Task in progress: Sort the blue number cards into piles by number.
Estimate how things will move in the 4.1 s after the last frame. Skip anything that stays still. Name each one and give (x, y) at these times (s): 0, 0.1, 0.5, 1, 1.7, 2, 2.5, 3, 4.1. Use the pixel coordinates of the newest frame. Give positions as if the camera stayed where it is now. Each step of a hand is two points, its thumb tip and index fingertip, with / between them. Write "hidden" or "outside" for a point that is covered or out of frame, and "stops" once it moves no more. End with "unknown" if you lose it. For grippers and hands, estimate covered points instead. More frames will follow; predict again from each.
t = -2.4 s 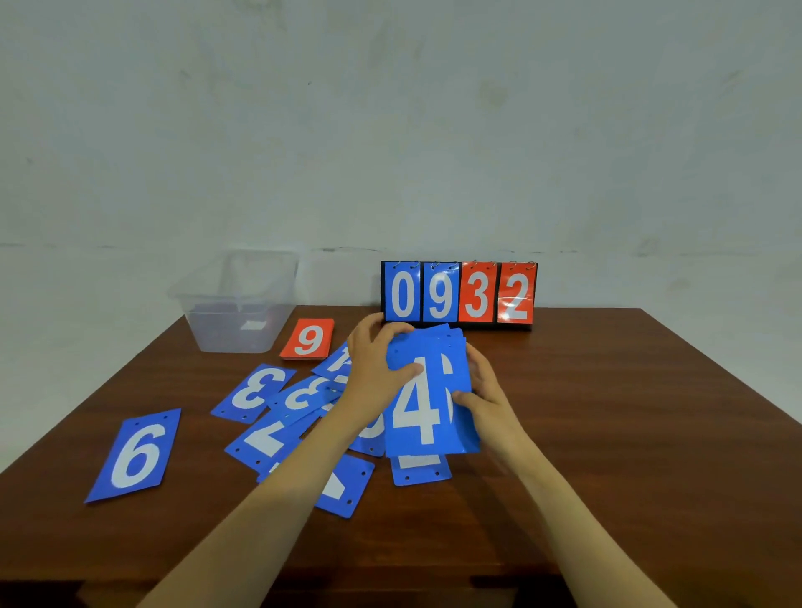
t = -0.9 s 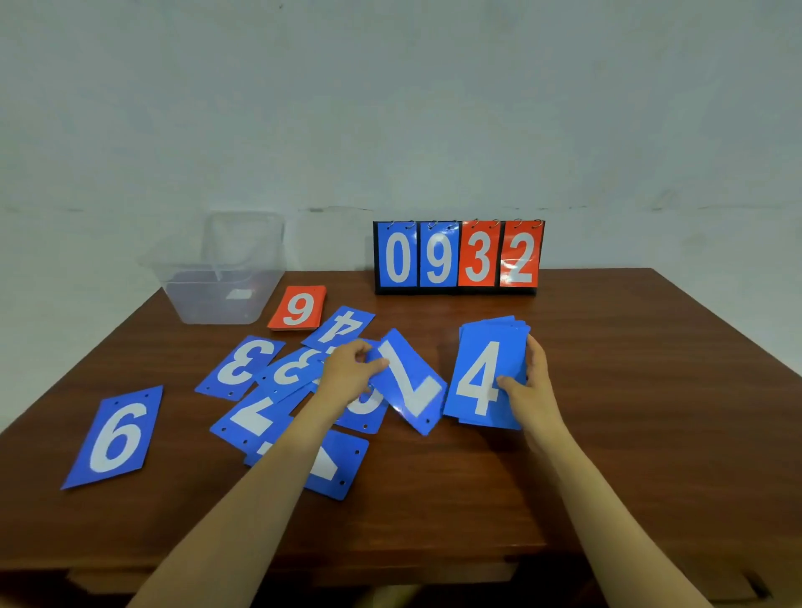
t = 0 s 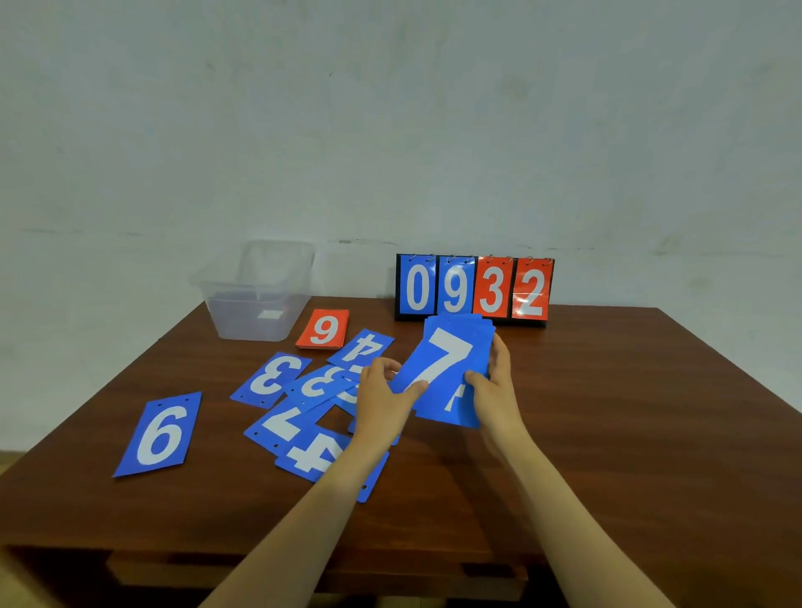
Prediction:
stack of blue number cards: (459, 369) (454, 368) (442, 354) (432, 343) (454, 354) (453, 368) (438, 384) (473, 389) (460, 381)
blue 7 card: (439, 361) (439, 361) (434, 346) (428, 332) (448, 344) (450, 362) hidden hidden hidden
blue 1 card: hidden hidden (388, 371) (385, 376) (382, 342) (407, 358) (434, 389) (470, 390) hidden
blue 0 card: (387, 419) (387, 419) (387, 419) (387, 419) (387, 419) (387, 419) (393, 415) (399, 411) (427, 403)
left hand: (423, 375)/(399, 362) (427, 379)/(403, 369) (386, 364)/(376, 353) (383, 378)/(386, 353) (374, 332)/(373, 326) (393, 350)/(390, 346) (412, 379)/(394, 370) (408, 430)/(374, 379) (449, 358)/(446, 341)
right hand: (467, 369)/(487, 334) (463, 365)/(482, 331) (448, 354)/(471, 321) (438, 341)/(456, 314) (461, 353)/(480, 323) (460, 365)/(477, 329) (442, 380)/(467, 340) (482, 386)/(505, 351) (455, 377)/(457, 338)

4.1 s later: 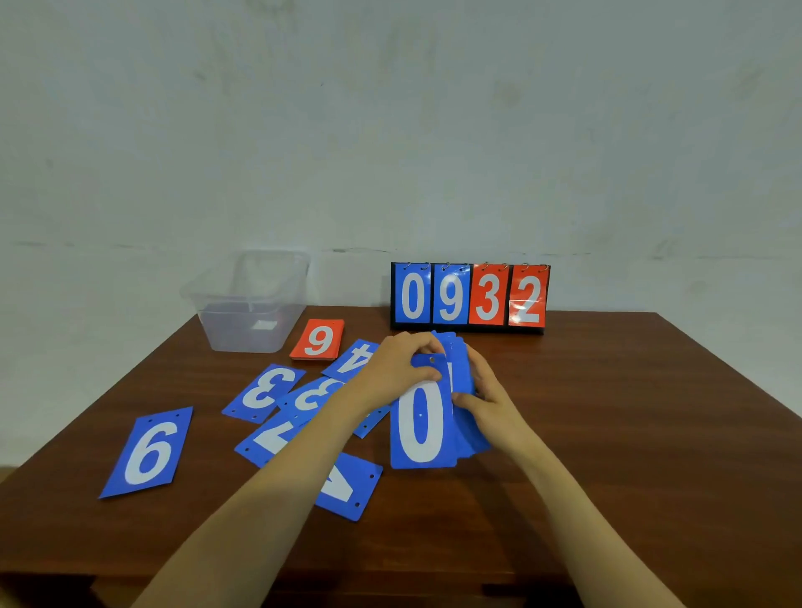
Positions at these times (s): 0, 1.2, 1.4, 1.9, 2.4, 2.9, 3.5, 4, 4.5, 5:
stack of blue number cards: (454, 394) (432, 360) (440, 362) (476, 378) (462, 393) (420, 399) (425, 390) (419, 389) (444, 391) (448, 394)
blue 0 card: (421, 416) (422, 370) (429, 372) (463, 386) (451, 404) hidden hidden hidden hidden hidden
blue 4 card: (355, 360) (371, 361) (382, 354) (406, 344) (409, 402) (408, 412) (421, 400) (416, 399) (440, 398) hidden
blue 3 card: (311, 397) (311, 397) (311, 397) (311, 397) (311, 397) (311, 397) (328, 385) (337, 365) (370, 353) (432, 402)
left hand: (442, 370)/(440, 353) (377, 370)/(366, 363) (383, 358)/(380, 362) (382, 337)/(388, 333) (403, 383)/(398, 358) (406, 390)/(379, 366) (346, 398)/(326, 389) (329, 368)/(329, 375) (352, 336)/(370, 345) (427, 405)/(431, 377)
right hand: (449, 390)/(451, 350) (438, 353)/(454, 330) (446, 354)/(462, 331) (484, 371)/(505, 344) (467, 388)/(486, 352) (425, 394)/(444, 357) (438, 386)/(450, 357) (431, 385)/(444, 357) (458, 386)/(475, 354) (465, 390)/(472, 360)

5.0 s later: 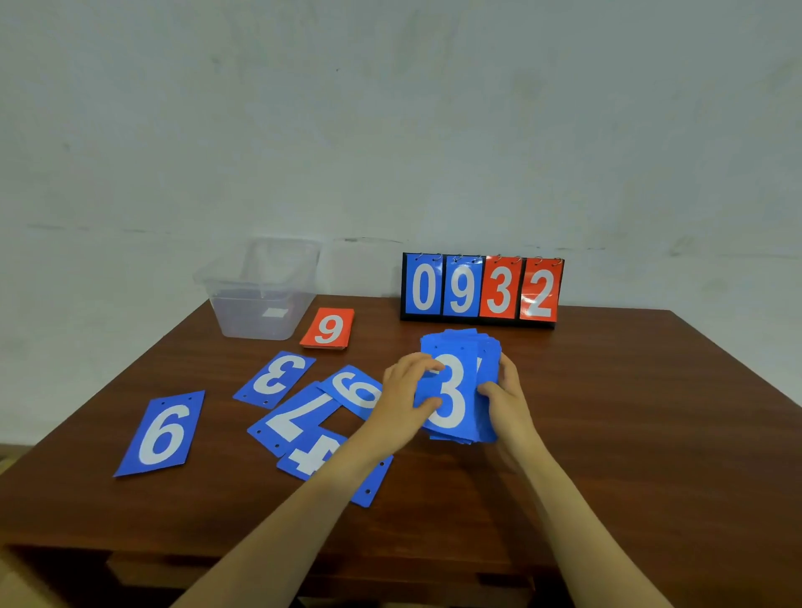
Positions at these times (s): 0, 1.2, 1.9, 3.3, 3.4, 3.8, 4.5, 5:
stack of blue number cards: (460, 385) (436, 388) (467, 375) (422, 387) (429, 385) (456, 396) (387, 384) (375, 383)
blue 3 card: (446, 391) (427, 384) hidden hidden hidden hidden hidden hidden
blue card with 9 and 0 faces: (356, 391) (370, 386) (448, 385) (417, 386) (424, 385) (452, 396) hidden hidden
blue 4 card: (325, 461) (325, 461) (325, 461) (352, 454) (358, 450) (400, 385) (381, 392) (367, 387)
left hand: (439, 395)/(444, 367) (363, 395)/(342, 359) (445, 385)/(442, 353) (371, 443)/(363, 420) (374, 438)/(364, 417) (384, 365)/(377, 361) (344, 380)/(330, 368) (313, 424)/(288, 395)
right hand: (477, 381)/(485, 351) (445, 380)/(462, 355) (471, 373)/(486, 348) (434, 385)/(451, 359) (440, 383)/(457, 355) (470, 393)/(482, 361) (393, 380)/(413, 348) (380, 377)/(399, 350)

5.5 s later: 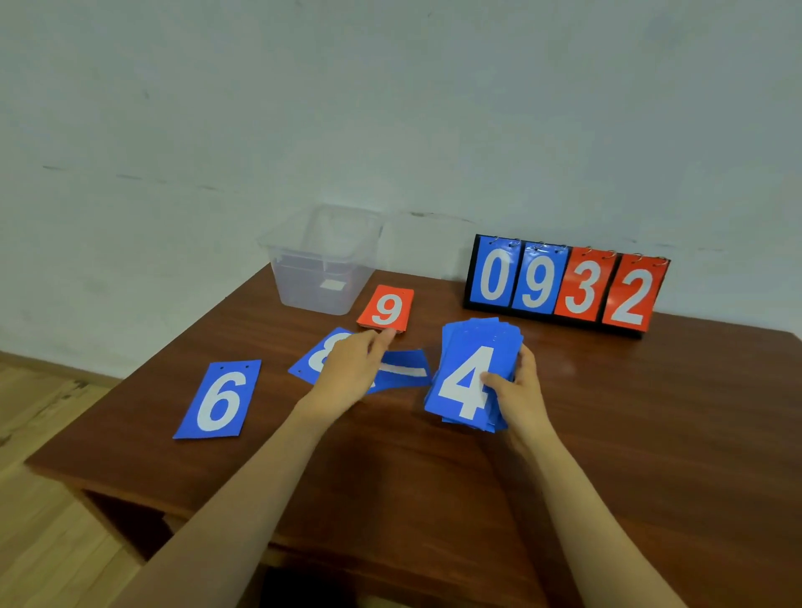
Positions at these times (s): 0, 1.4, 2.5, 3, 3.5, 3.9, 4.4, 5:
stack of blue number cards: (474, 375) (407, 354) (478, 381) (486, 389) (390, 382) (326, 375) (403, 379) (516, 368)
blue card with 7 and 6 faces: (396, 370) (393, 349) (468, 384) hidden hidden hidden hidden hidden
blue card with 3 and 2 faces: (320, 356) (334, 355) (399, 372) (461, 396) (380, 391) (315, 382) (395, 386) hidden
blue 6 card: (219, 400) (219, 400) (219, 400) (219, 400) (219, 400) (231, 396) (341, 342) (507, 378)
left hand: (390, 333)/(389, 347) (329, 374)/(300, 346) (382, 310)/(391, 338) (459, 363)/(445, 336) (356, 372)/(340, 345) (243, 413)/(187, 380) (334, 349)/(332, 350) (503, 382)/(483, 338)
right hand: (482, 370)/(506, 343) (415, 347)/(435, 324) (487, 377)/(507, 351) (501, 386)/(510, 353) (399, 375)/(425, 344) (335, 367)/(359, 337) (412, 370)/(430, 341) (523, 377)/(544, 336)

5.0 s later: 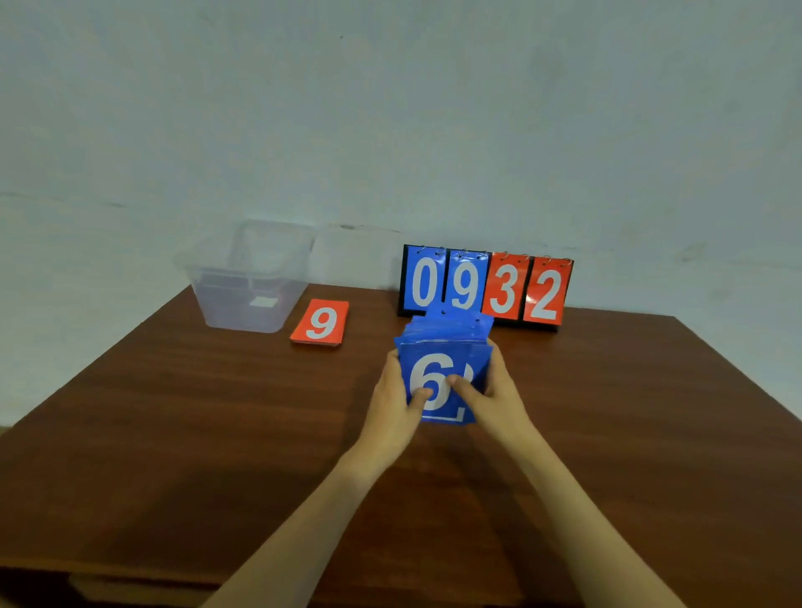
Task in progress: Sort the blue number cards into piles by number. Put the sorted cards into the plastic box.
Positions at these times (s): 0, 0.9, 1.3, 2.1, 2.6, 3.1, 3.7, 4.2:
stack of blue number cards: (442, 370) (436, 399) (434, 400) (352, 228) (264, 245) (271, 289) (275, 276) (270, 276)
blue 6 card: (434, 380) (437, 408) (436, 412) hidden hidden hidden hidden hidden
left hand: (431, 384)/(411, 344) (440, 398)/(410, 338) (438, 416)/(392, 366) (356, 231)/(338, 225) (254, 243)/(265, 236) (264, 281)/(269, 274) (255, 255)/(253, 260) (326, 306)/(320, 285)
right hand: (449, 377)/(465, 337) (442, 392)/(451, 344) (445, 409)/(486, 356) (372, 213)/(374, 188) (268, 222)/(260, 217) (274, 264)/(265, 259) (288, 228)/(278, 220) (362, 285)/(369, 279)

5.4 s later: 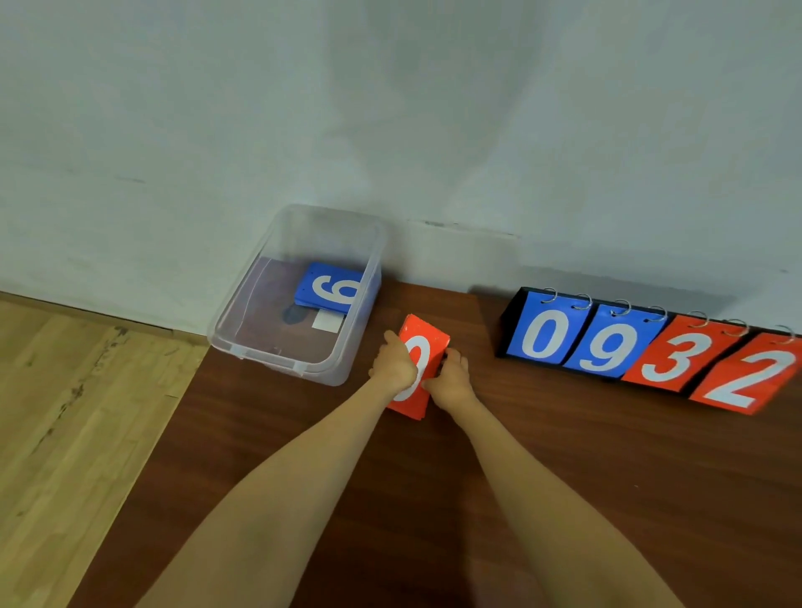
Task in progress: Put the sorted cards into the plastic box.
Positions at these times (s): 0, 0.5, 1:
stack of red number cards: (415, 365) (392, 244) (317, 293)
left hand: (412, 372)/(384, 333) (401, 262)/(363, 236) (271, 297)/(239, 268)
right hand: (417, 379)/(442, 350) (411, 248)/(416, 213) (308, 271)/(298, 253)

